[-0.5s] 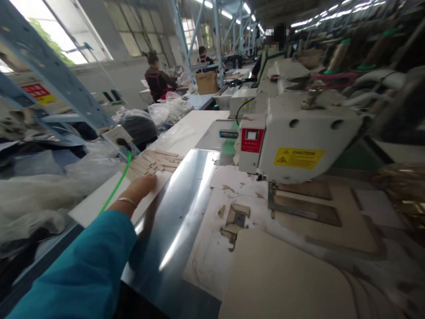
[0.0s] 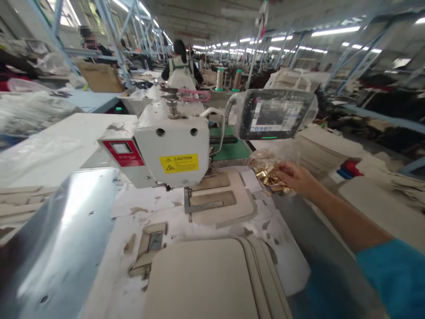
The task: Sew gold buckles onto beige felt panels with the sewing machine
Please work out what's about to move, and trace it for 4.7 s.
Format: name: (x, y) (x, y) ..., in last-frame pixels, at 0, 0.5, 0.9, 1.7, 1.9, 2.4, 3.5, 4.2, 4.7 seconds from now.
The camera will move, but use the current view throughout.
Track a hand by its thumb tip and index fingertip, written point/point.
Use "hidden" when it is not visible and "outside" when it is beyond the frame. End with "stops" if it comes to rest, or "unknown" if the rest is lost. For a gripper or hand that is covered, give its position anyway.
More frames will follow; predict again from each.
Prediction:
beige strap: hidden (151, 213) (211, 213) (230, 209) (229, 208) hidden (222, 190) (219, 190) (217, 190)
gold buckle: (274, 173) (240, 201) (243, 206) (234, 206) (233, 206) hidden (228, 187) stops
right hand: (271, 174)/(272, 174) (241, 200)/(238, 198) (241, 204)/(235, 202) (239, 214)/(233, 204) (239, 211)/(232, 205) (238, 208)/(230, 204) (223, 187)/(230, 190) (221, 189)/(234, 188) (225, 190)/(234, 191)

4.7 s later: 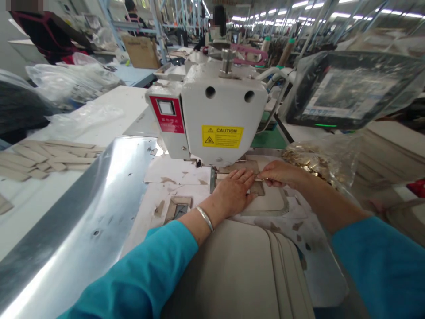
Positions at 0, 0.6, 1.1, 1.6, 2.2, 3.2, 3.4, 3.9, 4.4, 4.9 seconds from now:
left hand: (255, 194)/(253, 176) (258, 195)/(255, 175) (258, 194)/(254, 172) (257, 195)/(252, 172) (258, 195)/(251, 170) (257, 196)/(255, 174) (258, 195)/(255, 175) (257, 195)/(255, 174) (256, 196)/(259, 180) (231, 195)/(231, 178)
right hand: (254, 178)/(265, 181) (257, 177)/(265, 180) (260, 175)/(267, 175) (255, 176)/(260, 178) (255, 174)/(261, 173) unknown

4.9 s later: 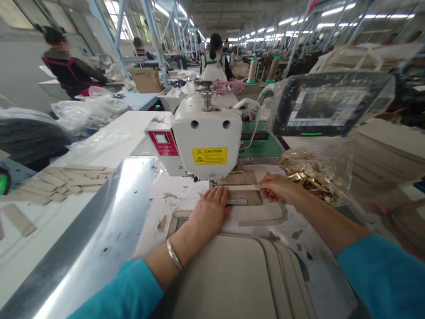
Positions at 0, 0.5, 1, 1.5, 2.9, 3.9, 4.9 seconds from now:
beige felt panel: (249, 197) (249, 197) (249, 197) (249, 197) (203, 199) (244, 193) (267, 183)
beige strap: (240, 187) (240, 188) (233, 189) (239, 188) (200, 184) (238, 184) (255, 183)
gold buckle: (260, 187) (259, 187) (261, 188) (260, 189) (217, 183) (260, 184) (283, 175)
left hand: (230, 207)/(228, 190) (232, 204)/(231, 194) (259, 204)/(258, 194) (229, 209)/(227, 196) (188, 204)/(189, 196) (218, 214)/(224, 201) (228, 265)/(229, 240)
right hand: (255, 187)/(261, 188) (257, 187)/(260, 188) (258, 186)/(262, 190) (259, 188)/(262, 190) (219, 186)/(221, 189) (257, 184)/(260, 186) (276, 176)/(278, 178)

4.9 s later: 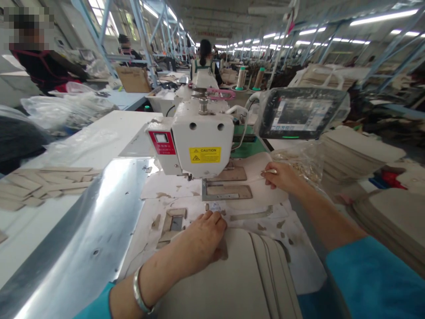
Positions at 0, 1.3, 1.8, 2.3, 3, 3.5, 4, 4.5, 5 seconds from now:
beige felt panel: (212, 279) (231, 288) (290, 219) (275, 203) (239, 189) (239, 191) (240, 190) (234, 193) (235, 191)
left hand: (222, 256)/(222, 233) (227, 239)/(228, 235) (227, 258)/(230, 260) (236, 257)/(241, 254) (229, 244)/(220, 216) (235, 251)/(235, 225) (234, 244)/(224, 216) (232, 235)/(229, 215) (231, 234)/(231, 216)
right hand: (263, 174)/(265, 176) (265, 254)/(257, 238) (300, 205)/(296, 206) (284, 190)/(280, 191) (251, 180)/(247, 179) (252, 182)/(251, 183) (252, 181)/(251, 181) (261, 221)/(253, 203) (265, 207)/(256, 202)

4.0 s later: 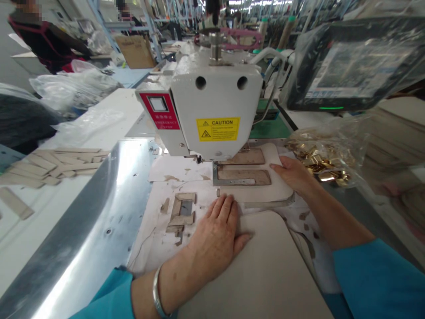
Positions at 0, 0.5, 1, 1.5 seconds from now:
left hand: (248, 234)/(236, 203) (245, 224)/(242, 202) stops
right hand: (269, 165)/(268, 165) (279, 210)/(270, 190) (285, 195)/(274, 189) (279, 187)/(270, 168)

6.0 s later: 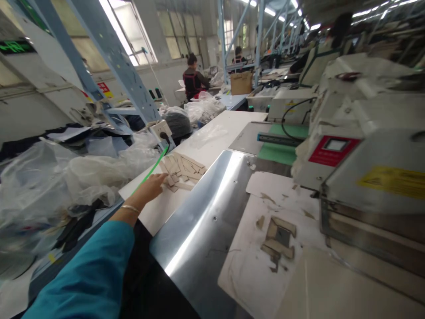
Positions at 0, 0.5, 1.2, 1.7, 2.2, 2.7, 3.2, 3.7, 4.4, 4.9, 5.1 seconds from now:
beige strap: (166, 182) (217, 196) (399, 248) outside (403, 239) (400, 235) (400, 236) (394, 233) (390, 234) (415, 238) (415, 238)
gold buckle: hidden outside outside outside outside outside (422, 240) outside outside outside outside

